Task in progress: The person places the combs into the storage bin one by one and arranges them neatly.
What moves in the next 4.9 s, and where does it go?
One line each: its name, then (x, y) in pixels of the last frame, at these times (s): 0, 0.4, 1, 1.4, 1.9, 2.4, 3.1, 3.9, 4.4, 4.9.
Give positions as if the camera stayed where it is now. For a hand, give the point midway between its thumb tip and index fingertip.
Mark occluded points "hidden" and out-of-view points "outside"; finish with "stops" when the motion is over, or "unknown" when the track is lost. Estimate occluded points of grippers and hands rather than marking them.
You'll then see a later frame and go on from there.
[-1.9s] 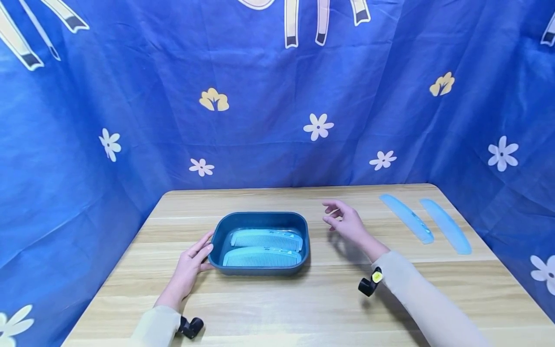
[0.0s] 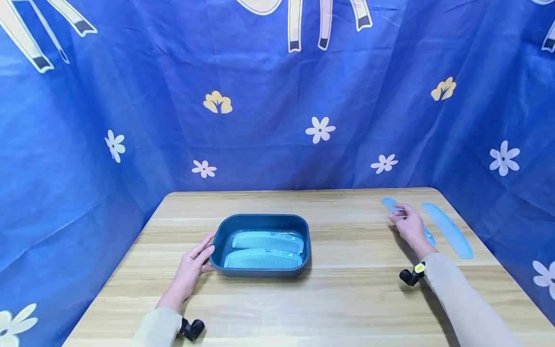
light blue comb: (409, 220) (409, 220) (408, 220) (407, 221) (408, 227) (407, 228) (397, 228) (377, 223) (368, 223) (355, 223)
right hand: (379, 210) (393, 209) (395, 215) (395, 219) (394, 222) (396, 221) (386, 219) (366, 215) (356, 216) (344, 216)

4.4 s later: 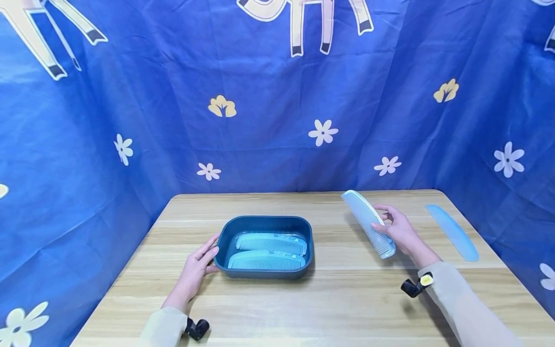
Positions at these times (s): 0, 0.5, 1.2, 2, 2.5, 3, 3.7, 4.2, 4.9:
light blue comb: (370, 224) (357, 224) (335, 226) (306, 222) (290, 218) (277, 221) (272, 235) (272, 241) (272, 243)
right hand: (359, 217) (346, 218) (323, 220) (295, 215) (278, 211) (264, 215) (258, 228) (259, 230) (264, 219)

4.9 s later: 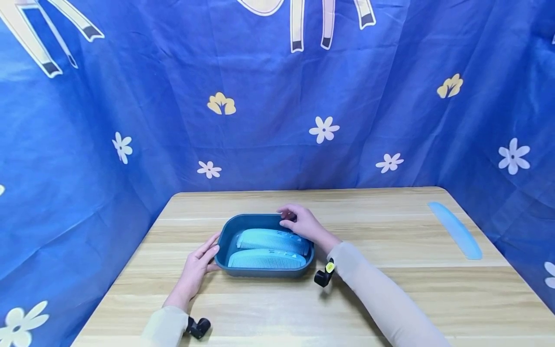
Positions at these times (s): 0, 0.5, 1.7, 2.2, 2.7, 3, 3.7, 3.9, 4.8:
right hand: (264, 217) (277, 207) (324, 203) (348, 201) (371, 200) (384, 200) (422, 207) (433, 209) (443, 226)

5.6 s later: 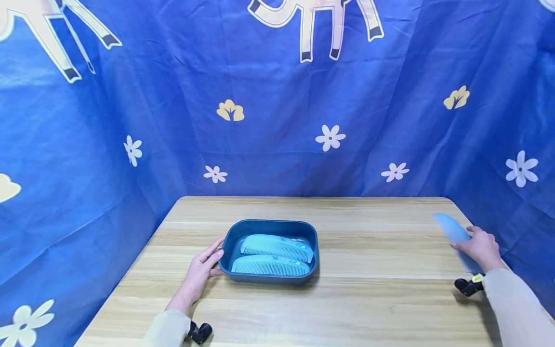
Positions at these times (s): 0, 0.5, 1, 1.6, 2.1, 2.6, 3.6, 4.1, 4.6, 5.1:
light blue comb: (460, 240) (458, 242) (453, 239) (444, 233) (432, 227) (418, 226) (386, 227) (372, 228) (356, 230) (336, 232)
right hand: (449, 237) (449, 236) (443, 230) (434, 222) (422, 215) (407, 216) (375, 217) (359, 218) (342, 219) (322, 221)

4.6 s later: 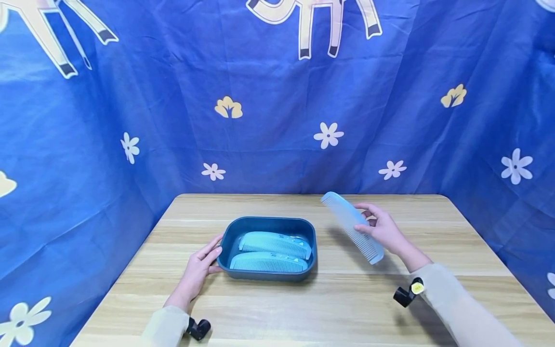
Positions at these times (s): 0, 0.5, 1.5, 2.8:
light blue comb: (354, 227) (335, 229) (290, 226) (267, 256)
right hand: (340, 217) (320, 218) (276, 218) (251, 249)

